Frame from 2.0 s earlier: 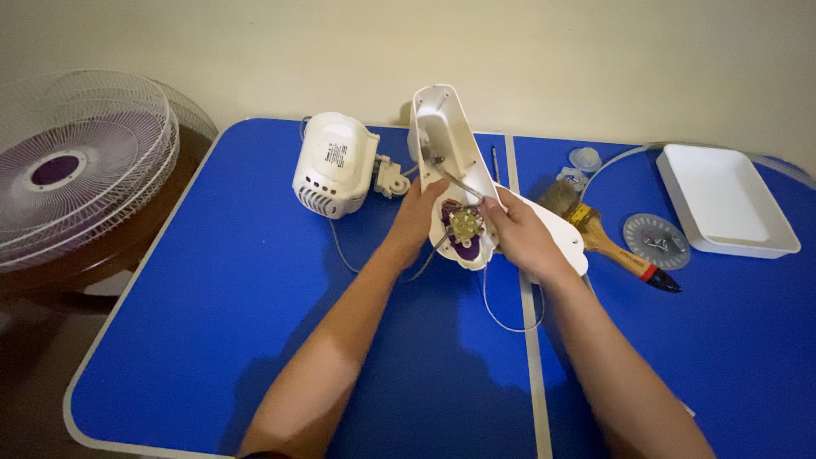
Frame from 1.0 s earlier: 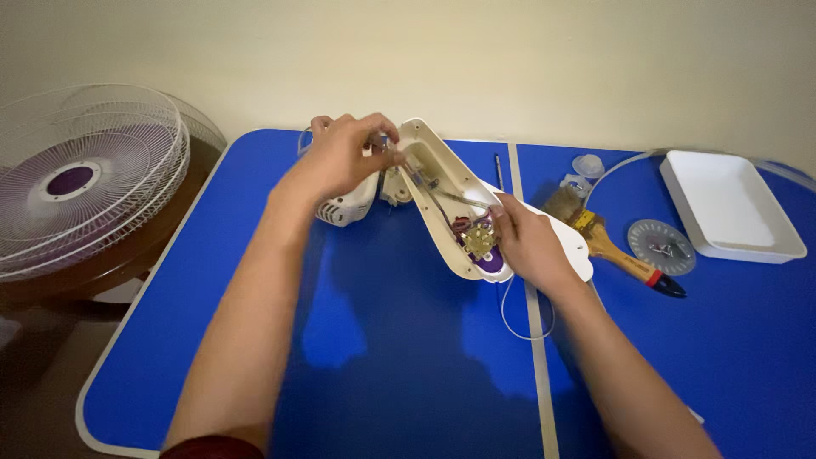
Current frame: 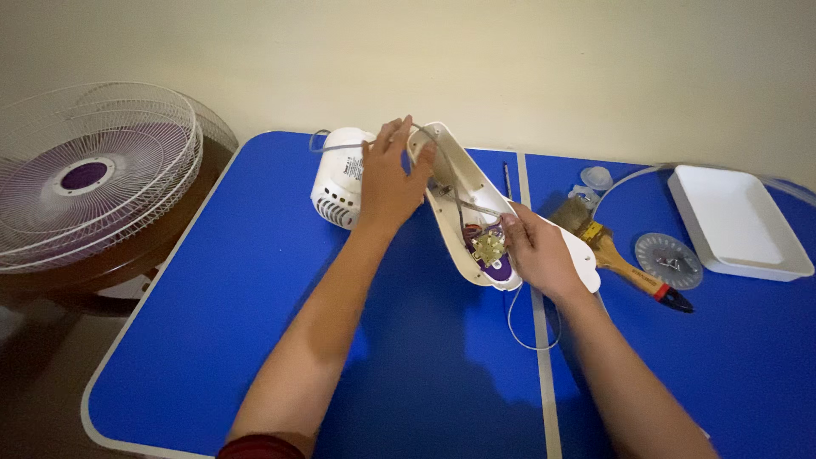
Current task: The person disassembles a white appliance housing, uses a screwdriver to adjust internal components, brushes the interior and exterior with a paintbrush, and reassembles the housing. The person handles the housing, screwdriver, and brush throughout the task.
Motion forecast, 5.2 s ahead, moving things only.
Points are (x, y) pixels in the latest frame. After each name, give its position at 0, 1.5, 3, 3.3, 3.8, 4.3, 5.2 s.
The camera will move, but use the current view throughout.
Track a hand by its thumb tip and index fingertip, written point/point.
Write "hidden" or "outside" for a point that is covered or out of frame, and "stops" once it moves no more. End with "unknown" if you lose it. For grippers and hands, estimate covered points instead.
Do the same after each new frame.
white fan base housing with switch: (464, 207) (451, 205) (432, 197) (428, 198) (427, 192) (426, 194) (445, 212)
white back cover plate: (570, 249) (542, 233) (463, 196) (460, 199) (455, 201) (453, 203) (450, 210)
gray motor cable: (405, 125) (403, 108) stops
left hand: (436, 146)/(410, 116) (414, 208)/(445, 201) (424, 211)/(459, 207) (423, 211)/(453, 203) (425, 217)/(451, 211) (430, 213)/(458, 204) (439, 224)/(457, 217)
right hand: (505, 216)/(499, 205) (487, 223)/(483, 213) (435, 235)/(475, 183) (432, 237)/(474, 186) (431, 232)/(467, 190) (425, 233)/(461, 190) (489, 216)/(488, 192)

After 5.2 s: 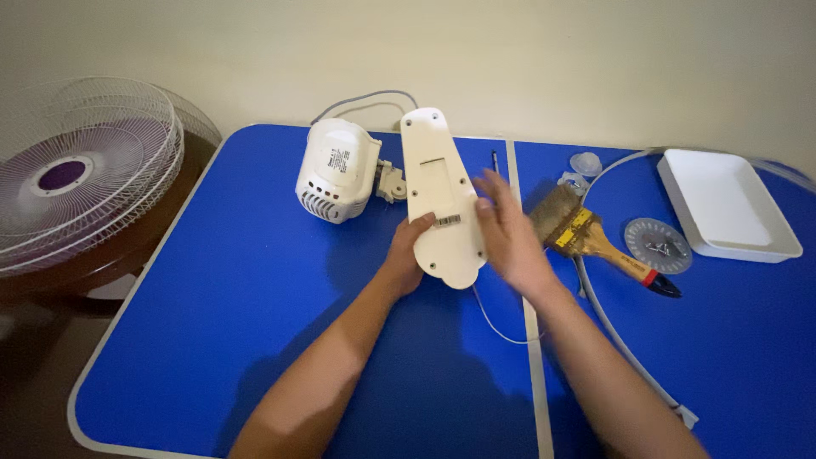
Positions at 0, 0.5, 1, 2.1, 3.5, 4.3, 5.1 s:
white fan base housing with switch: (436, 201) (396, 179) (446, 205) (429, 185) (444, 210) (445, 199) (442, 203)
white back cover plate: (441, 199) (402, 177) (451, 204) (456, 207) (456, 215) (460, 207) (454, 206)
thin white pull cord: (516, 342) (491, 317) (541, 345) stops
wooden-handled paintbrush: (597, 241) (597, 241) (597, 241) (597, 241) (584, 225) (756, 183) (772, 213)
left hand: (431, 213)/(448, 206) (384, 189)/(408, 176) (440, 230)/(445, 209) (446, 244)/(448, 204) (443, 221)/(456, 204) (450, 215)/(458, 202) (441, 212)/(451, 199)
right hand: (481, 205)/(480, 180) (457, 273)/(456, 284) (495, 222)/(493, 203) (454, 109)/(446, 114) (589, 211)/(600, 178) (758, 215)/(765, 216) (598, 189)/(598, 183)

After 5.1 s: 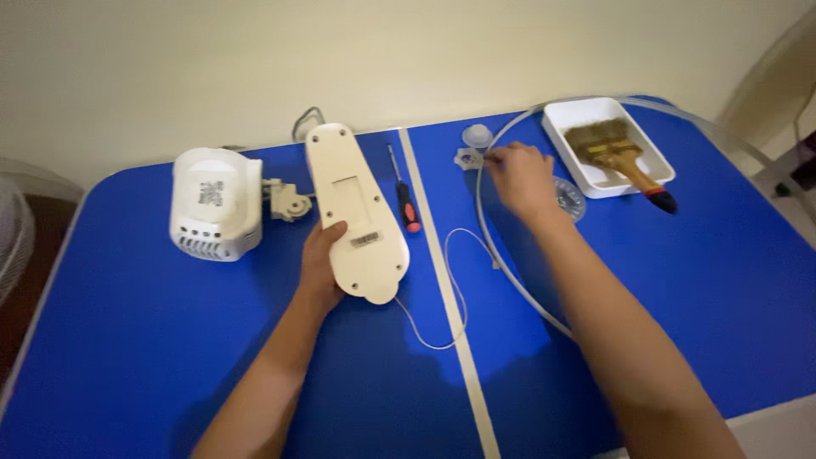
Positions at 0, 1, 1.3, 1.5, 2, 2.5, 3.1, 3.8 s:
translucent plastic lock nut: (469, 158) (466, 191) (464, 190) (465, 183) (475, 152) (462, 183) (469, 157) (457, 178)
right hand: (490, 165)/(490, 159) (477, 186)/(480, 177) (454, 211)/(472, 171) (460, 198)/(473, 170) (470, 159)/(479, 146) (459, 196)/(464, 177) (467, 167)/(472, 146) (455, 187)/(454, 172)

